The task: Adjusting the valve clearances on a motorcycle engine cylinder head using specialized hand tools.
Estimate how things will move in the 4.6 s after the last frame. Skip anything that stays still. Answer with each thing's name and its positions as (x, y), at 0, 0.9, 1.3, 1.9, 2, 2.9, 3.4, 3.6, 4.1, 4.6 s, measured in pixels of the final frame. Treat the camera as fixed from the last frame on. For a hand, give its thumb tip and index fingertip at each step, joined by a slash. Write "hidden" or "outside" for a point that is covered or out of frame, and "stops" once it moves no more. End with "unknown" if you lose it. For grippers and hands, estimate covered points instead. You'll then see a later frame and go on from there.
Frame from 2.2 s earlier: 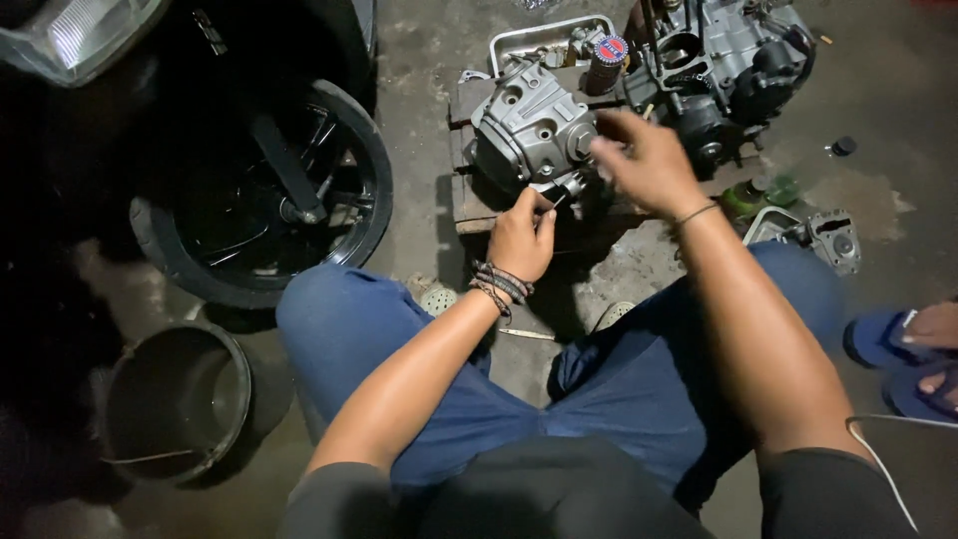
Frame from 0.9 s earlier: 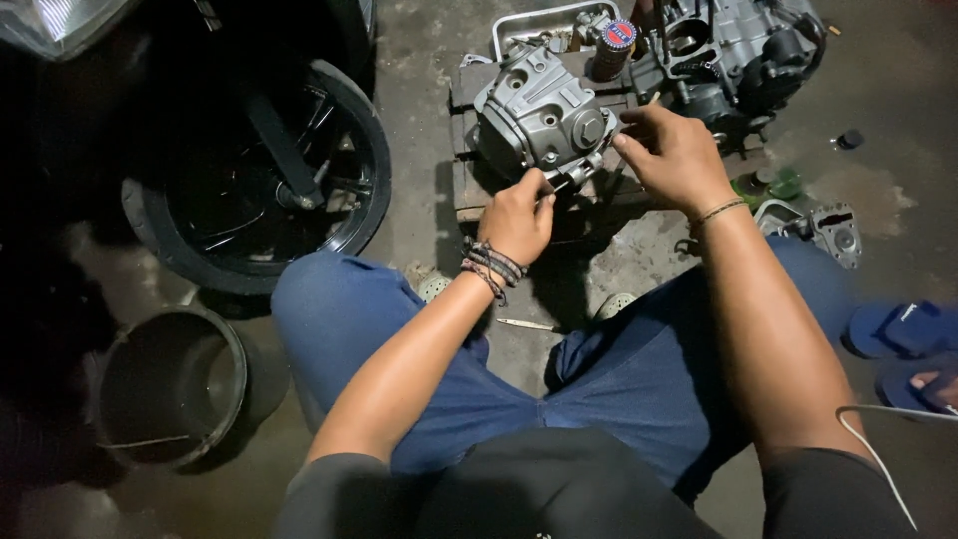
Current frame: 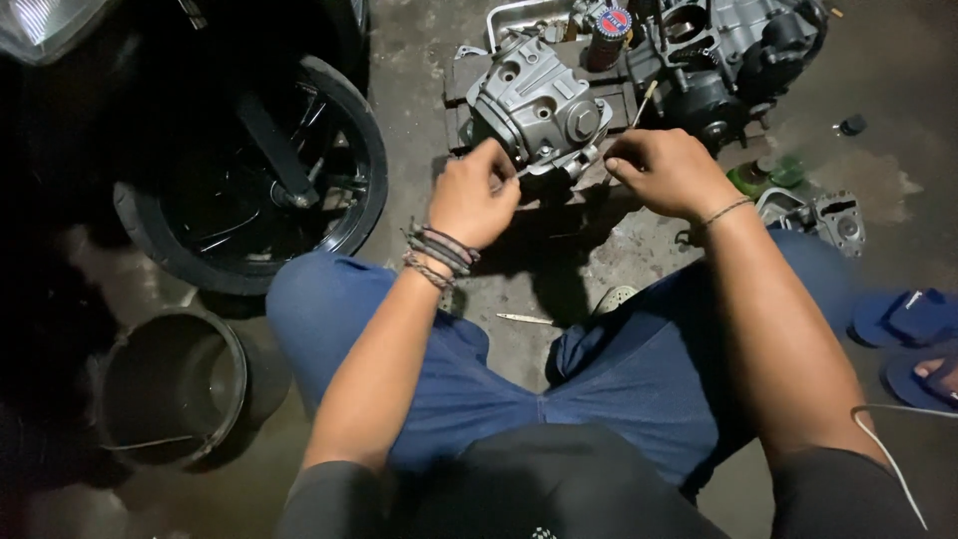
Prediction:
metal hex key: (596, 165) (650, 155) (610, 151) (579, 158) (579, 162) (572, 162) (570, 172) (575, 167) (565, 163) (583, 153)
left hand: (511, 182)/(509, 176) (542, 88)/(486, 35) (540, 112)/(484, 61) (526, 116)/(493, 47) (527, 117)/(488, 51) (523, 117)/(464, 63) (522, 124)/(466, 63) (521, 128)/(467, 66) (511, 129)/(471, 70) (503, 137)/(475, 76)
right hand: (615, 166)/(612, 158) (667, 146)/(674, 169) (633, 141)/(651, 153) (598, 145)/(620, 157) (595, 143)/(617, 150) (580, 150)/(608, 159) (584, 159)/(603, 167) (590, 159)/(610, 169) (581, 150)/(602, 153) (604, 142)/(618, 143)

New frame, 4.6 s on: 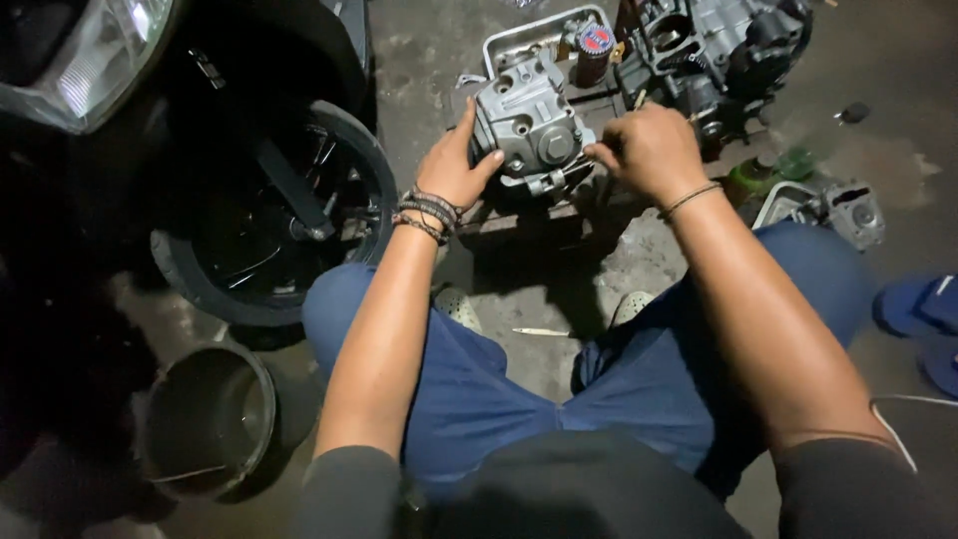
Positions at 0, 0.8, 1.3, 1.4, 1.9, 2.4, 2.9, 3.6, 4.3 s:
left hand: (500, 160)/(470, 106) (520, 192)/(463, 101) (521, 192)/(464, 103) (519, 188)/(464, 103) (499, 179)/(470, 103) stops
right hand: (597, 156)/(612, 156) (594, 170)/(599, 155) (592, 175)/(592, 168) (591, 175)/(590, 169) (595, 174)/(595, 161) (601, 174)/(601, 163) (605, 175)/(607, 161) (615, 177)/(616, 171) (604, 180)/(605, 171)

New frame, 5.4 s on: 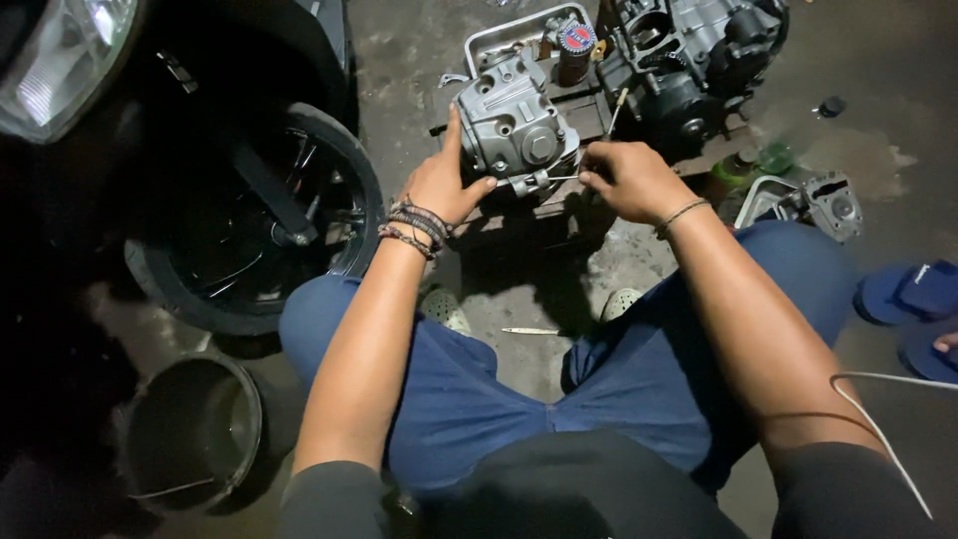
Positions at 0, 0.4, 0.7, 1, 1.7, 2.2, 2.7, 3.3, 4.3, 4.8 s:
left hand: (491, 181)/(452, 109) (484, 182)/(450, 107) (487, 181)/(451, 105) (489, 188)/(455, 109) (487, 190)/(456, 111) (492, 190)/(459, 113) (490, 187)/(455, 110) (493, 181)/(458, 112) (482, 180)/(457, 110) (471, 184)/(460, 110)
right hand: (589, 179)/(591, 174) (588, 163)/(589, 153) (585, 163)/(586, 151) (579, 174)/(583, 163) (594, 148)/(601, 119) (589, 155)/(591, 135) (588, 145)/(604, 145) (589, 154)/(594, 151) (596, 171)/(598, 164) (590, 168)/(589, 150)

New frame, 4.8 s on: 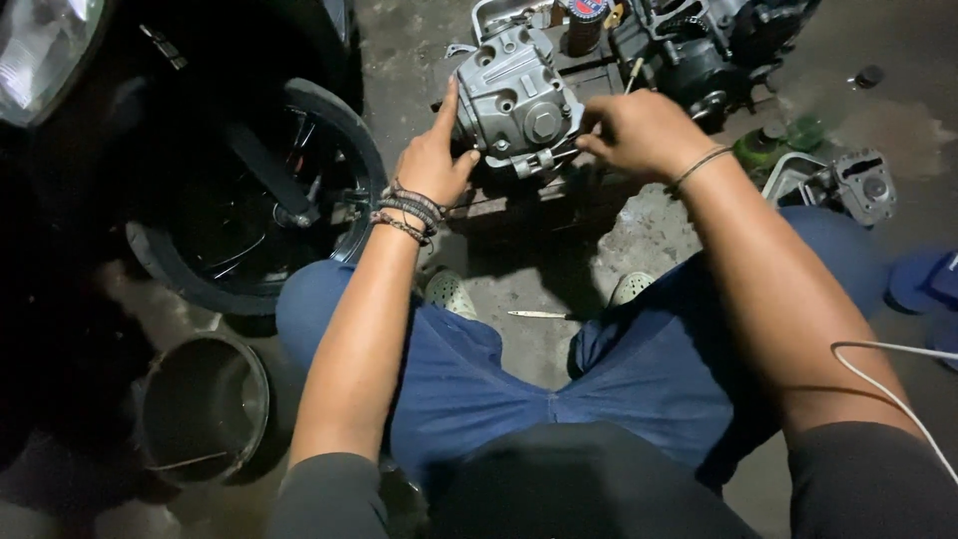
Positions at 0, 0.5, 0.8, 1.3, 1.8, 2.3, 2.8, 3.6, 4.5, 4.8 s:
right hand: (589, 141)/(590, 122) (580, 141)/(586, 131) (578, 141)/(584, 138) (571, 146)/(580, 145) (575, 143)/(584, 148) (565, 147)/(580, 148) (581, 148)/(592, 152) (582, 138)/(593, 142) stops

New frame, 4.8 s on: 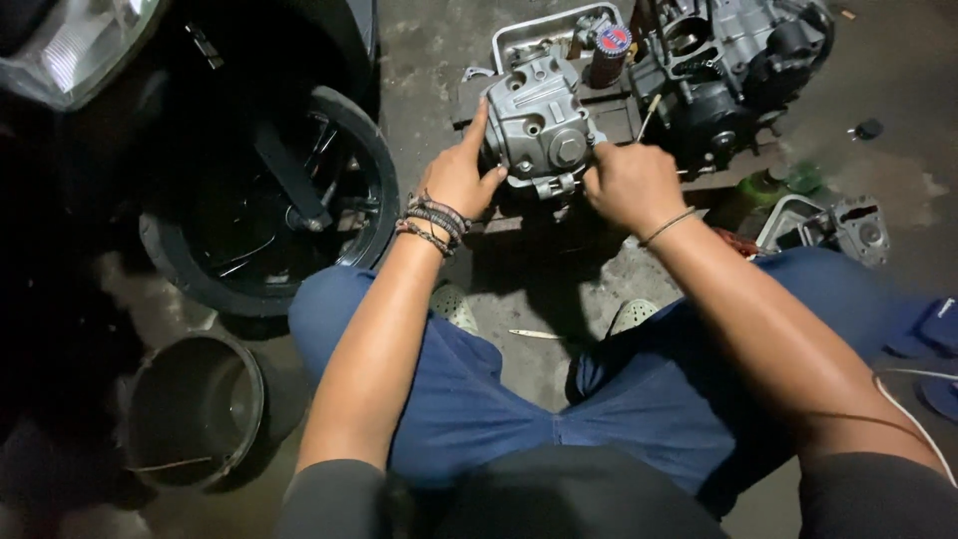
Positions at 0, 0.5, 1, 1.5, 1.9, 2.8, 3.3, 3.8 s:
silver cylinder head: (540, 127) (539, 125) (539, 123) (544, 124) (542, 121) (547, 130) (548, 129) (529, 110)
metal hex key: (582, 181) (584, 176) (584, 178) (590, 179) (588, 178) (605, 107) (581, 100) (574, 81)
left hand: (496, 172)/(483, 96) (502, 166)/(480, 98) (503, 165)/(481, 97) (502, 163)/(484, 88) (504, 159)/(486, 84) (513, 168)/(506, 86) (518, 168)/(505, 96) (539, 154)/(492, 105)
right hand: (603, 167)/(614, 167) (600, 165)/(611, 166) (595, 165)/(605, 165) (604, 162)/(610, 159) (600, 180)/(598, 177) (631, 138)/(623, 111) (604, 114)/(604, 112) (582, 77)/(586, 78)

